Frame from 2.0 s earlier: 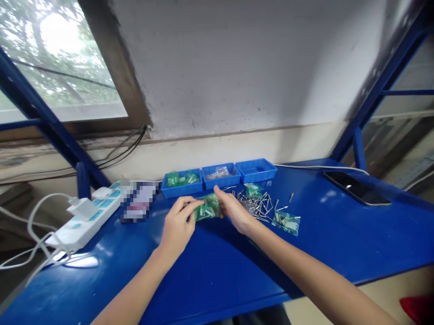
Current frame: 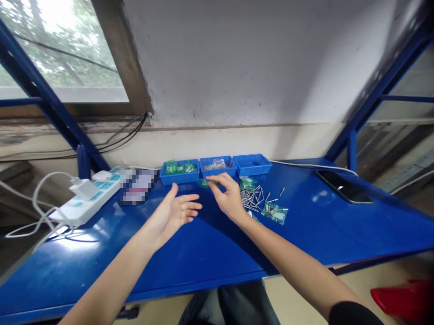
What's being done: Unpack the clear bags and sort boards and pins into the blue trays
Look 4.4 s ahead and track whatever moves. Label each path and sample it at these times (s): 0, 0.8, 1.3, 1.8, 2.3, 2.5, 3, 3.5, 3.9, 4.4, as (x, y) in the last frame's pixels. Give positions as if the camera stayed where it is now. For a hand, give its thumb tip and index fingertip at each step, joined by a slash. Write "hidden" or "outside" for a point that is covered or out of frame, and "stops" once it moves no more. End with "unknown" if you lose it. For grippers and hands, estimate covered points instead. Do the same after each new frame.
green plastic parts bag: (204, 183) (199, 182) (189, 162) hidden hidden hidden hidden hidden hidden hidden
green plastic parts bag: (246, 183) (246, 183) (246, 183) (246, 183) (245, 180) (237, 177) (205, 181) (198, 185) (203, 185) (203, 185)
right hand: (212, 184)/(205, 181) (208, 189)/(200, 188) (221, 179)/(217, 174) (245, 173)/(246, 170) (248, 180)/(246, 172) (236, 176)/(235, 171) (212, 187)/(208, 190) (210, 189)/(203, 189) (210, 185)/(207, 194) (211, 188)/(210, 190)

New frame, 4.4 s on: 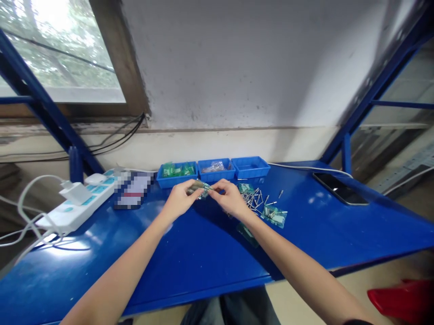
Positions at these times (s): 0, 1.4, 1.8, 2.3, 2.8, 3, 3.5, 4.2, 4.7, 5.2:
clear bag of small parts: hidden (232, 198) (217, 194) (210, 185) (215, 189) (221, 178) (214, 163) stops
metal pin: hidden hidden hidden hidden hidden hidden hidden (206, 190) (206, 191) (246, 170)
left hand: (202, 188)/(202, 183) (233, 213)/(228, 206) (208, 191)/(211, 193) (207, 184)/(211, 191) (210, 191)/(215, 192) (212, 197)/(215, 188) (200, 198)/(200, 196) (202, 187)/(203, 194) (205, 188)/(206, 195) (221, 207)/(221, 208)
right hand: (210, 191)/(208, 192) (227, 184)/(225, 183) (219, 181)/(217, 189) (215, 186)/(213, 183) (213, 182)/(214, 192) (227, 171)/(228, 178) (226, 161)/(227, 160) (211, 190)/(209, 191) (209, 190)/(211, 193) (243, 169)/(247, 168)

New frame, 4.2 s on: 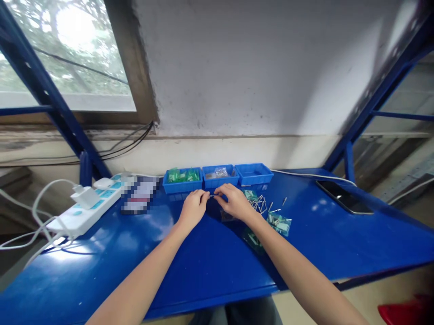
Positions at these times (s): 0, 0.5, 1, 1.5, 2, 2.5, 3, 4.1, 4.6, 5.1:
green plastic parts bag: (252, 239) (252, 239) (252, 239) (252, 239) (252, 239) (252, 239) (252, 239) (247, 259) (245, 272) (249, 268)
green plastic parts bag: (279, 224) (279, 224) (279, 224) (279, 224) (279, 224) (279, 224) (277, 223) (249, 235) (242, 242) (242, 242)
green plastic parts bag: (250, 195) (250, 195) (250, 195) (250, 195) (250, 195) (250, 195) (250, 195) hidden (219, 202) (221, 194)
clear bag of small parts: (227, 216) (227, 216) (227, 216) (227, 216) (227, 216) (227, 216) (236, 214) (230, 219) (217, 222) (214, 222)
pile of metal pins: (260, 206) (260, 206) (260, 206) (260, 206) (260, 206) (260, 206) (252, 207) (241, 224) (227, 221) (226, 211)
metal pin: (212, 196) (212, 197) (251, 176) hidden hidden hidden hidden hidden hidden hidden
metal pin: hidden hidden hidden (216, 190) (217, 191) (274, 152) hidden hidden hidden hidden
left hand: (208, 193)/(209, 200) (211, 194)/(212, 201) (227, 214)/(227, 214) (210, 189)/(213, 191) (210, 196)/(215, 195) (244, 233)/(246, 215) (241, 204)/(237, 193) (231, 213)/(229, 201) (215, 217)/(217, 208) (247, 280)/(259, 247)
right hand: (217, 197)/(215, 197) (215, 196)/(217, 199) (248, 176)/(251, 175) (221, 192)/(218, 193) (221, 189)/(219, 196) (277, 145)/(274, 141) (265, 199)/(264, 188) (223, 195)/(224, 196) (223, 192)/(218, 193) (228, 193)/(222, 195)

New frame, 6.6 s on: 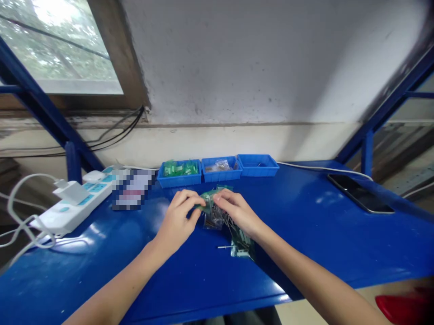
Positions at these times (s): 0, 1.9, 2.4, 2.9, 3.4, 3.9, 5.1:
metal pin: hidden hidden hidden (201, 196) (210, 200) (231, 174) hidden
left hand: (200, 205)/(205, 206) (199, 203)/(212, 192) (202, 200)/(203, 202) (197, 191)/(197, 205) (205, 199)/(206, 201) (203, 199)/(207, 196) (206, 197)/(210, 193)

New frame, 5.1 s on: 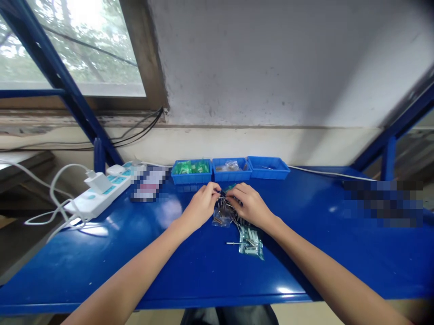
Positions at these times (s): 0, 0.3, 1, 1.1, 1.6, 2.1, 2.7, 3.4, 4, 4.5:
metal pin: (223, 195) (226, 194) (230, 198) (229, 197) (224, 196) (271, 157) hidden hidden hidden hidden
metal pin: hidden hidden hidden hidden hidden hidden hidden (224, 192) (264, 164) hidden
left hand: (216, 194)/(220, 191) (220, 195)/(220, 196) (225, 200)/(229, 202) (225, 200)/(229, 202) (219, 192)/(220, 200) (213, 196)/(220, 195) (208, 195)/(215, 194) (218, 193)/(219, 192) (217, 204)/(217, 206) (214, 194)/(220, 197)
right hand: (228, 198)/(226, 199) (232, 194)/(231, 197) (233, 195)/(247, 211) (232, 195)/(245, 211) (227, 199)/(226, 198) (269, 156)/(278, 157) (227, 194)/(227, 188) (228, 192)/(228, 194) (264, 167)/(269, 165) (226, 199)/(226, 198)

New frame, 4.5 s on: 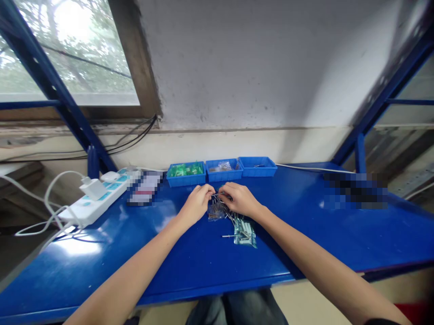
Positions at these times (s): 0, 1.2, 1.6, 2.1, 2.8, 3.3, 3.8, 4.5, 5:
clear bag of small parts: (216, 212) (216, 212) (220, 206) (214, 181) (216, 213) (219, 193) (218, 190) hidden hidden
metal pin: hidden hidden hidden (213, 192) (272, 123) hidden hidden hidden hidden
metal pin: hidden hidden hidden hidden hidden hidden (218, 194) (281, 128) hidden
left hand: (209, 192)/(215, 195) (215, 194)/(214, 196) (219, 198)/(224, 201) (213, 186)/(212, 188) (216, 209)/(208, 204) (213, 196)/(219, 198) (214, 186)/(218, 194) (225, 210)/(225, 194) (227, 210)/(227, 199)
right hand: (221, 196)/(220, 196) (235, 176)/(236, 179) (224, 186)/(224, 176) (219, 195)/(213, 193) (272, 131)/(270, 126) (223, 184)/(220, 186) (224, 193)/(219, 197) (282, 134)/(279, 129) (231, 185)/(227, 183)

